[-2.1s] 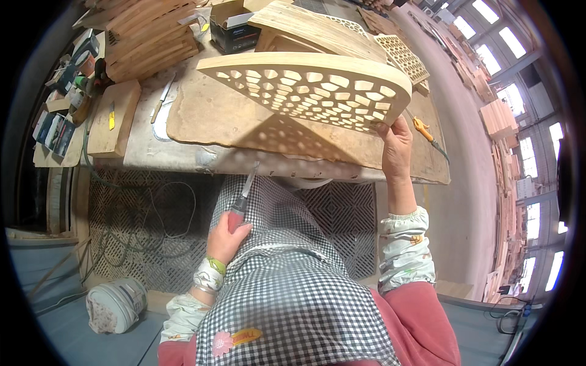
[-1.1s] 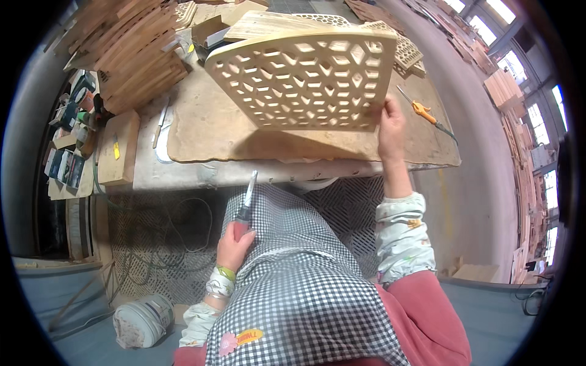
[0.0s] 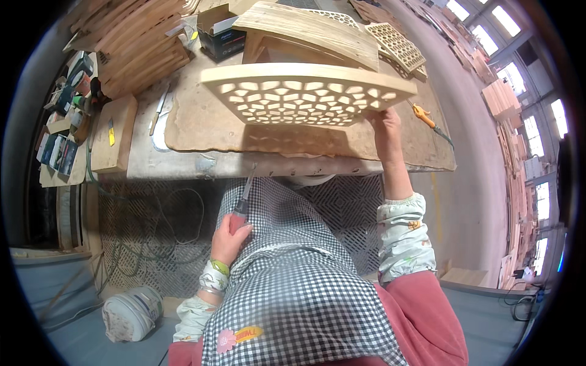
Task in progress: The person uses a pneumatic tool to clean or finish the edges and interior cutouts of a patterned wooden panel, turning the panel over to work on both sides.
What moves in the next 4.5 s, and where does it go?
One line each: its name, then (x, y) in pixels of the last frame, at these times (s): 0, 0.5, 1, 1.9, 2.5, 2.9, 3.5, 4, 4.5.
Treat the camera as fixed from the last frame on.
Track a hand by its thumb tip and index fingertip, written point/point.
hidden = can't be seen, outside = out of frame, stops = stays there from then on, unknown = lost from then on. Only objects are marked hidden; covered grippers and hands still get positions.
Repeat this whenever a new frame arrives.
wooden panel with patterned cutouts: (305, 98) (307, 90) (283, 101) (285, 109) (283, 104) (280, 106) (276, 112) (286, 104) (279, 109)
red and grey pneumatic file tool: (241, 210) (241, 209) (243, 210) (292, 166) (279, 182) (280, 173) (277, 177) (283, 204) (292, 168)
left hand: (250, 227)/(239, 219) (250, 227)/(238, 218) (254, 230)/(235, 209) (277, 170)/(305, 179) (266, 190)/(290, 193) (265, 181)/(289, 183) (261, 187)/(287, 190) (274, 210)/(292, 214) (296, 187)/(279, 180)
right hand: (364, 108)/(365, 96) (359, 83)/(359, 67) (341, 84)/(359, 82) (352, 95)/(368, 94) (344, 96)/(371, 104) (340, 107)/(370, 115) (334, 114)/(367, 123) (346, 95)/(371, 101) (339, 107)/(368, 116)

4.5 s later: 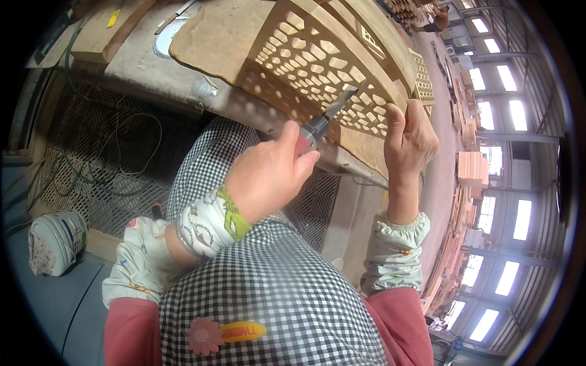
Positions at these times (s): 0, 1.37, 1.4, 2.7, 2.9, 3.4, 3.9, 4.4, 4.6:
wooden panel with patterned cutouts: (325, 71) (330, 65) (330, 65) (359, 76) (358, 74) (363, 88) (371, 91) (380, 94) (377, 94)
red and grey pneumatic file tool: (311, 134) (319, 145) (321, 144) (281, 173) (286, 169) (317, 144) (309, 137) (301, 146) (316, 142)
left hand: (309, 155)/(290, 140) (317, 155)/(307, 166) (320, 154)/(309, 165) (276, 187)/(277, 184) (283, 189)/(278, 167) (313, 166)/(298, 140) (307, 150)/(300, 149) (298, 153)/(295, 163) (312, 149)/(308, 158)
right hand: (386, 101)/(404, 123) (386, 82)/(405, 109) (385, 82)/(405, 109) (420, 113)/(419, 118) (416, 107)/(416, 108) (413, 132)/(410, 132) (421, 132)/(416, 135) (424, 143)/(421, 136) (420, 141)/(419, 141)

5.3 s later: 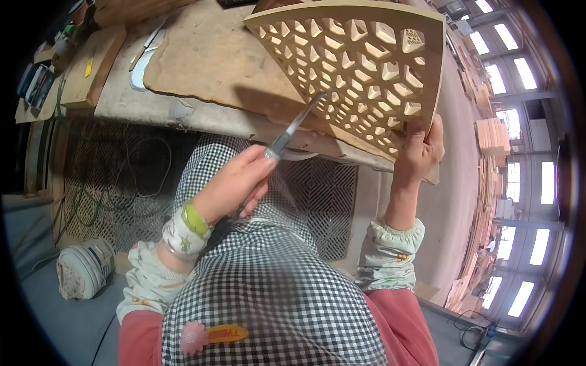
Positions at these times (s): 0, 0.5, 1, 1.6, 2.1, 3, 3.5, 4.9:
wooden panel with patterned cutouts: (359, 73) (337, 75) (355, 74) (333, 74) (345, 72) (321, 74) (336, 69) (345, 74)
red and grey pneumatic file tool: (274, 151) (311, 149) (288, 162) (311, 147) (293, 168) (288, 148) (263, 186) (245, 180)
left hand: (271, 161)/(277, 170) (301, 159)/(305, 167) (284, 177)/(290, 185) (306, 161)/(305, 162) (289, 185)/(291, 187) (275, 160)/(284, 173) (258, 206)/(269, 186) (239, 203)/(249, 182)
right hand: (415, 118)/(411, 118) (399, 119)/(403, 124) (409, 121)/(409, 124) (388, 120)/(398, 125) (407, 112)/(410, 117) (387, 114)/(393, 117) (396, 109)/(401, 115) (414, 101)/(408, 100)

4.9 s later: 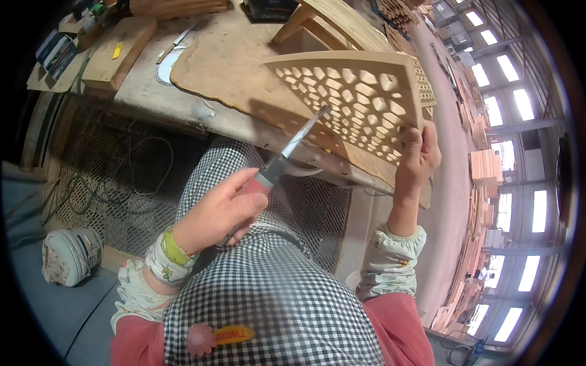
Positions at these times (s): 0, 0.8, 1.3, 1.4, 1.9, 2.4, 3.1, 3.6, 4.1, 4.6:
wooden panel with patterned cutouts: (357, 99) (365, 114) (364, 110) (363, 110) (364, 106) (364, 104) (357, 93) (311, 79) stops
red and grey pneumatic file tool: (266, 178) (297, 130) (293, 124) (294, 125) (293, 130) (272, 137) (264, 143) (236, 130) (245, 111) (233, 154)
left hand: (262, 195)/(267, 181) (292, 135)/(297, 148) (294, 139)/(287, 134) (295, 138)/(291, 139) (291, 141)/(293, 142) (272, 151)/(268, 145) (257, 150)/(263, 162) (228, 134)/(242, 144) (236, 112)/(252, 123) (226, 158)/(239, 167)
right hand: (411, 124)/(407, 124) (425, 146)/(413, 142) (423, 142)/(413, 138) (422, 143)/(412, 138) (424, 135)/(414, 134) (428, 130)/(417, 131) (417, 107)/(410, 112) (347, 53)/(369, 73) (344, 55)/(369, 75) (357, 60)/(373, 70)

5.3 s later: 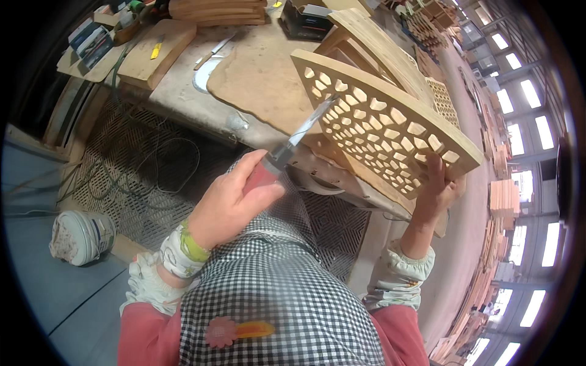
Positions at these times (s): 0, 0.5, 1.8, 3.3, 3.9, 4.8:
wooden panel with patterned cutouts: (375, 126) (365, 136) (390, 154) (319, 95) (320, 94) (324, 93)
red and grey pneumatic file tool: (275, 163) (285, 144) (304, 135) (250, 154) (270, 171) (269, 147)
left hand: (277, 190)/(269, 158) (281, 159)/(285, 150) (306, 154)/(296, 127) (238, 148)/(260, 162) (261, 160)/(280, 178) (264, 139)/(281, 160)
right hand: (432, 153)/(441, 146) (416, 164)/(432, 155) (431, 195)/(445, 203) (297, 46)/(313, 43) (297, 48)/(316, 43) (295, 50)/(316, 45)

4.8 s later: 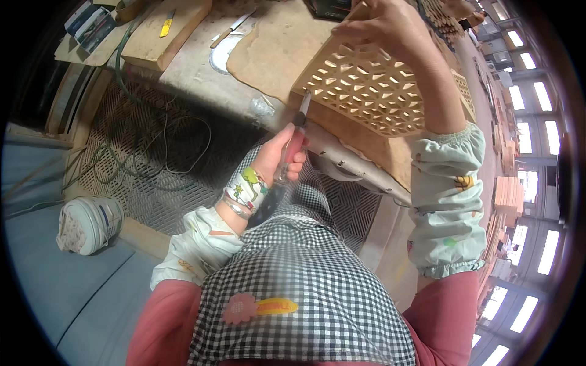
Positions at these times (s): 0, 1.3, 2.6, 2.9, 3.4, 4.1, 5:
wooden panel with patterned cutouts: (368, 82) (407, 123) (406, 126) (405, 123) (405, 120) (407, 118) (414, 120)
red and grey pneumatic file tool: (297, 131) (285, 169) (295, 170) (303, 161) (314, 140) (326, 114) (326, 122)
left hand: (291, 123)/(308, 146) (283, 198)/(274, 164) (298, 200)/(282, 166) (308, 190)/(290, 157) (314, 153)/(308, 143) (327, 122)/(323, 121) (327, 132)/(314, 116)
right hand: (340, 32)/(362, 30) (452, 158)/(459, 169) (456, 155)/(458, 172) (461, 152)/(459, 168) (462, 149)/(461, 165) (461, 148)/(464, 166) (455, 138)/(462, 160)

